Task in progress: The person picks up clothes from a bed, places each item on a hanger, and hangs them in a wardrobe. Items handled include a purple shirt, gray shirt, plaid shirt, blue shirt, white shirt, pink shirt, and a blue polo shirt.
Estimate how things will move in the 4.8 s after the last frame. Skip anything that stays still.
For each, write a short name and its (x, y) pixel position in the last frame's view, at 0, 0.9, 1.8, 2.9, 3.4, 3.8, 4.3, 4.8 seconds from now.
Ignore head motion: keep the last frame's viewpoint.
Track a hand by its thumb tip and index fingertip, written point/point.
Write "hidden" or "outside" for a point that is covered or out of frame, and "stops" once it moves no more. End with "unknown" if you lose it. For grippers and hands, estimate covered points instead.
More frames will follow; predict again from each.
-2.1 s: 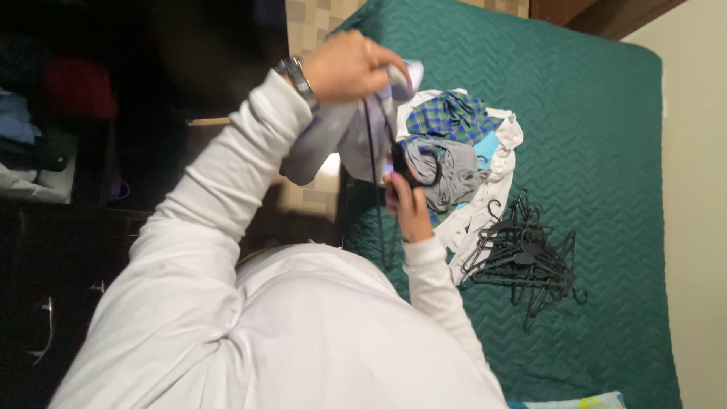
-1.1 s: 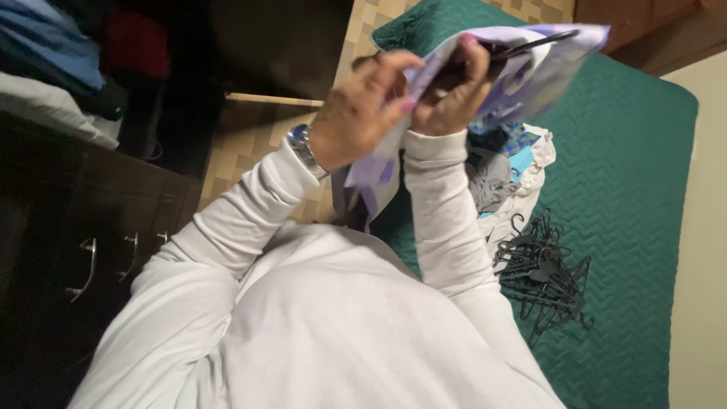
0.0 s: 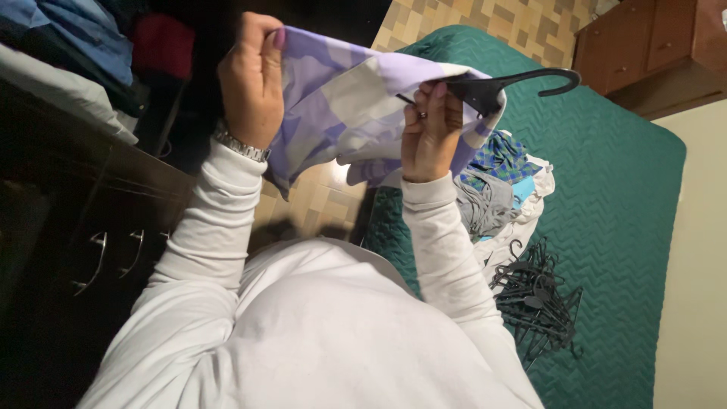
purple and white patterned shirt: (363, 108) (420, 148) (322, 124) (64, 94) outside outside outside outside
black plastic hanger: (471, 91) (399, 97) (342, 50) outside hidden hidden hidden hidden
left hand: (278, 30)/(280, 35) (354, 87)/(367, 55) (320, 121)/(322, 107) outside outside outside outside outside
right hand: (445, 91)/(439, 88) (370, 104)/(365, 98) (338, 82)/(332, 98) (110, 98)/(103, 87) outside outside outside outside

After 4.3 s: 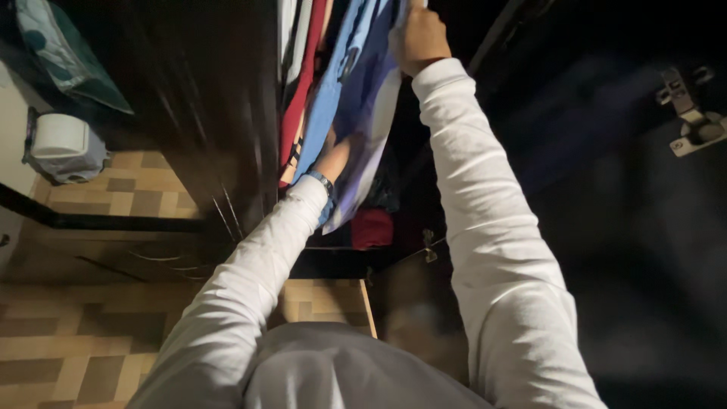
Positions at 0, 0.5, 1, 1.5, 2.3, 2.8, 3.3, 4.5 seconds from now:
purple and white patterned shirt: (369, 119) (371, 149) (339, 220) (339, 220) (339, 220) (339, 220) (339, 220) hidden
left hand: (359, 132)/(328, 105) (365, 166)/(345, 139) (379, 352)/(363, 323) outside outside outside outside outside
right hand: (397, 25)/(409, 6) (379, 80)/(395, 50) (380, 366)/(388, 335) outside outside outside outside outside

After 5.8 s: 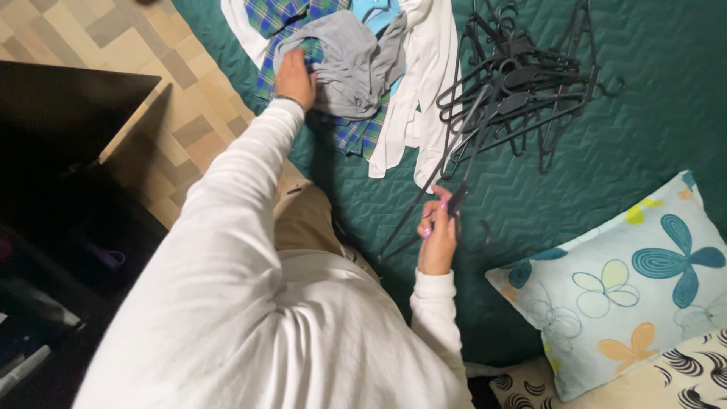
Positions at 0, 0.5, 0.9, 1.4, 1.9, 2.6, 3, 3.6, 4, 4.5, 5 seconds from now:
gray sleeveless top: (346, 66) (342, 69) (348, 80) (383, 197) (443, 216) (493, 241) (398, 263) (334, 307) (258, 341) (162, 329) (122, 343)
black plastic hanger: (449, 199) (427, 211) (413, 233) (432, 262) outside (715, 383) (490, 343) (400, 335) (238, 369) (77, 331) outside
left hand: (315, 75)/(302, 49) (293, 57)/(287, 61) (312, 48)/(316, 33) (403, 199)/(431, 209) (364, 206)/(401, 238) (370, 296)/(391, 269) (343, 262)/(323, 200) (246, 310)/(213, 279) (162, 335)/(137, 336) outside outside
right hand: (446, 200)/(436, 188) (420, 227)/(411, 211) (412, 252)/(410, 226) (427, 271)/(421, 233) outside/(584, 391) outside/(656, 354) (494, 355)/(488, 309) (406, 358)/(402, 329) (289, 408)/(284, 374) (318, 293)/(319, 280) (183, 348)/(184, 340)

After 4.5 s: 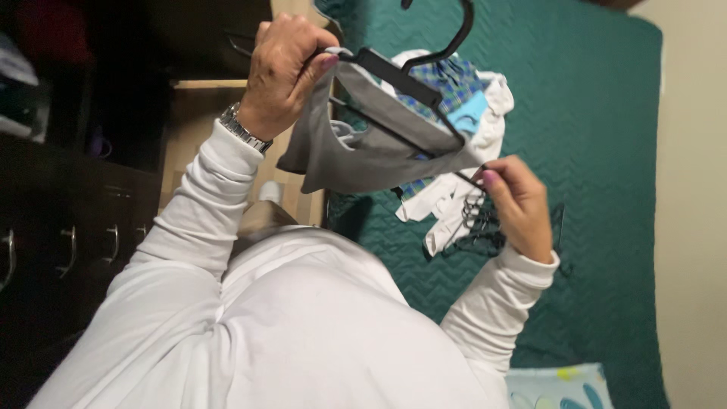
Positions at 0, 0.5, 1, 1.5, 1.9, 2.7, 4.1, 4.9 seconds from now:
gray sleeveless top: (363, 142) (273, 147) (79, 67) outside outside outside hidden hidden
black plastic hanger: (392, 85) (251, 69) outside outside hidden hidden hidden hidden
left hand: (338, 56)/(331, 49) (143, 61)/(126, 23) (84, 140)/(44, 115) (58, 212)/(26, 194) outside outside (251, 205)/(256, 196) (465, 319)/(480, 313)
right hand: (488, 175)/(482, 175) (389, 153)/(378, 155) (198, 53)/(191, 63) outside outside outside (277, 203)/(281, 183) (472, 329)/(481, 321)

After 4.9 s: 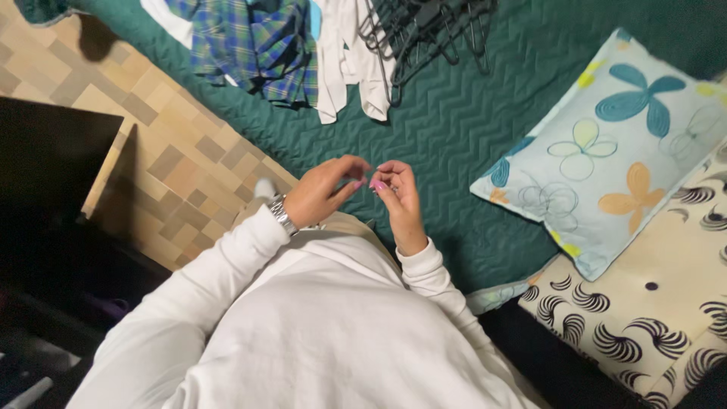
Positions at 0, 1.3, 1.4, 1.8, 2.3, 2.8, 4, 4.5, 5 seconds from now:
gray plastic hanger: hidden (424, 46) (423, 45) (428, 74) (421, 93) (390, 99) (435, 93) (387, 55) (401, 7)
blue and green plaid shirt: (252, 48) (252, 48) (252, 48) (252, 48) (252, 48) (260, 42) hidden hidden outside
left hand: (358, 186)/(365, 167) (404, 76)/(404, 66) (404, 73)/(404, 61) (385, 130)/(390, 109) (273, 55)/(258, 41) (248, 36)/(235, 24) unknown
right hand: (377, 184)/(381, 168) (413, 135)/(417, 128) (412, 134)/(415, 128) (414, 107)/(430, 95) (411, 104)/(402, 98) (393, 108)/(384, 109) (457, 133)/(428, 98) (405, 53)/(390, 60) (383, 3)/outside

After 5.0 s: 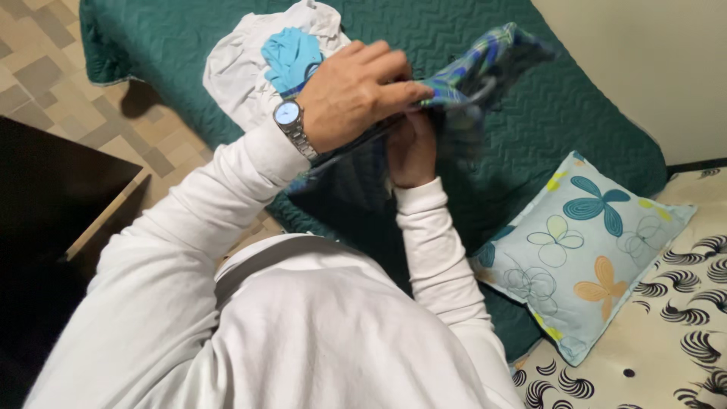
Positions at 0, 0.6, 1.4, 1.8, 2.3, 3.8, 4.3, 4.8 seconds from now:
gray plastic hanger: (426, 114) (462, 112) (514, 110) (485, 113) (442, 95) (337, 67) (168, 184) outside
blue and green plaid shirt: (437, 102) (406, 100) (412, 121) (356, 107) (337, 108) (298, 145) (192, 259) (14, 406)
left hand: (406, 106)/(425, 86) (350, 71)/(352, 36) (325, 76)/(332, 76) (285, 39)/(278, 38) (313, 53)/(290, 6) (198, 189)/(188, 174) (181, 325)/(172, 299) (51, 403)/(33, 387)
right hand: (413, 109)/(406, 92) (475, 94)/(461, 80) (478, 106)/(478, 91) (480, 104)/(465, 90) (419, 101)/(411, 89) (327, 94)/(319, 83) (185, 216)/(164, 212) outside/(109, 401)

